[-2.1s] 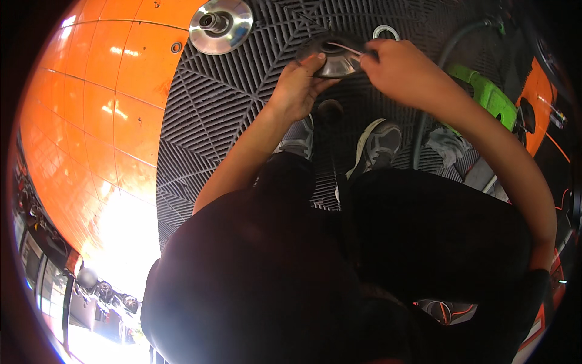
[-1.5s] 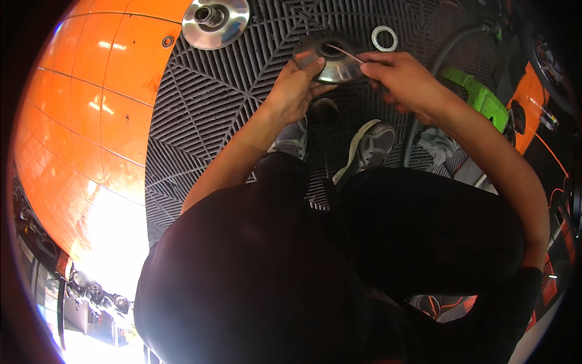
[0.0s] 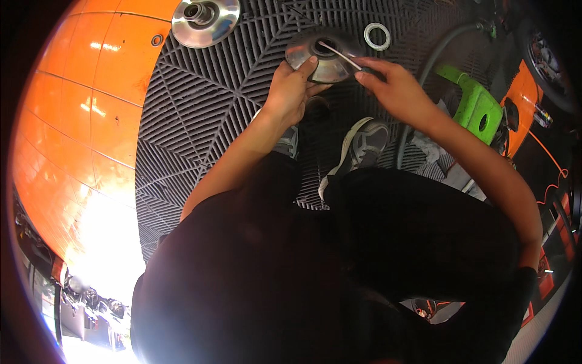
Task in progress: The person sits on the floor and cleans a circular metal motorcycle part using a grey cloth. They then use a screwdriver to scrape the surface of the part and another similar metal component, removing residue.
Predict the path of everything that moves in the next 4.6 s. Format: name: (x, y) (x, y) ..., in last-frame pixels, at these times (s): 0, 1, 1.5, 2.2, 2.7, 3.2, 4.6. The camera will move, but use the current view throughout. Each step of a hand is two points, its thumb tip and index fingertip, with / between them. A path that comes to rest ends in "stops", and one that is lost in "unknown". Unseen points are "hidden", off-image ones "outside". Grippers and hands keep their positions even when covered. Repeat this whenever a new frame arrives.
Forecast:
green-handled screwdriver: (353, 64) (348, 54) (354, 64) (343, 51) (403, 40) (412, 61) (399, 67)
left hand: (315, 56)/(318, 52) (311, 55)/(316, 53) (312, 57)/(315, 51) (310, 57)/(315, 54) (315, 62)/(312, 52) (306, 69)/(312, 65) (296, 43)/(339, 48)
right hand: (358, 79)/(354, 57) (367, 76)/(354, 52) (359, 74)/(353, 55) (350, 64)/(349, 58) (407, 55)/(404, 45) (417, 77)/(416, 68) (423, 137)/(429, 130)

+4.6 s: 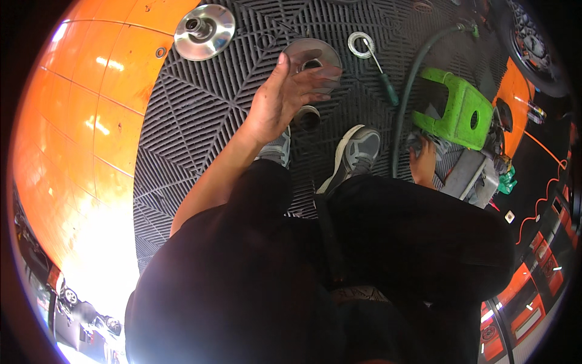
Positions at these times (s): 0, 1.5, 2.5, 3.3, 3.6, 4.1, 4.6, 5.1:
grey cloth: (427, 146) (437, 130) (406, 188) (406, 188) (406, 188) (406, 188) (406, 188) (403, 169)
black cloth: hidden (490, 232) (466, 204) (501, 216) (521, 182) (502, 139) (494, 183) hidden
left hand: (280, 51)/(322, 56) (309, 98)/(311, 81) outside outside (361, 70)/(377, 48) (356, 134)/(350, 125) (311, 92)/(306, 78) (273, 70)/(262, 57)
right hand: (416, 143)/(422, 136) (466, 120)/(443, 107) (449, 199)/(451, 197) (502, 226)/(500, 210) (515, 179)/(509, 155) (403, 100)/(390, 97) (493, 212)/(492, 196) (398, 169)/(408, 163)

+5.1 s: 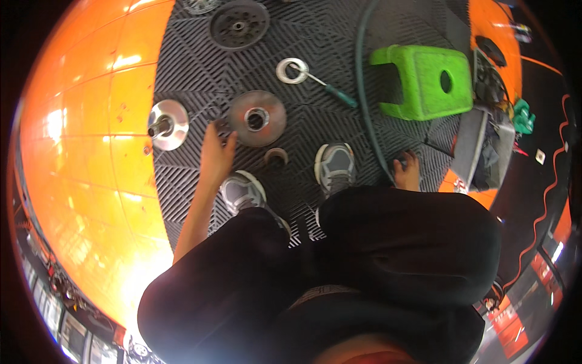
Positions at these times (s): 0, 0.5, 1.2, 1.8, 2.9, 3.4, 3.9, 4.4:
circular metal pulley disc with short hub: (257, 118) (257, 118) (267, 120) (274, 124) (267, 118) (270, 121) stops
green-handled screwdriver: (327, 87) (327, 87) (327, 87) (327, 87) (329, 128) (318, 126) (315, 126) (307, 123)
grey cloth: (401, 160) (404, 166) (363, 145) (363, 155) (359, 164) stops
left hand: (232, 131)/(221, 122) (239, 130)/(224, 134) (245, 128)/(237, 121) (263, 139)/(257, 130) (252, 126)/(253, 115) (257, 130)/(259, 118) stops
right hand: (397, 161)/(406, 151) (415, 164)/(422, 164) (365, 153)/(374, 144) (368, 148)/(372, 140) (349, 135)/(341, 116) (337, 132)/(331, 117) (335, 131)/(328, 115) (327, 127)/(321, 111)

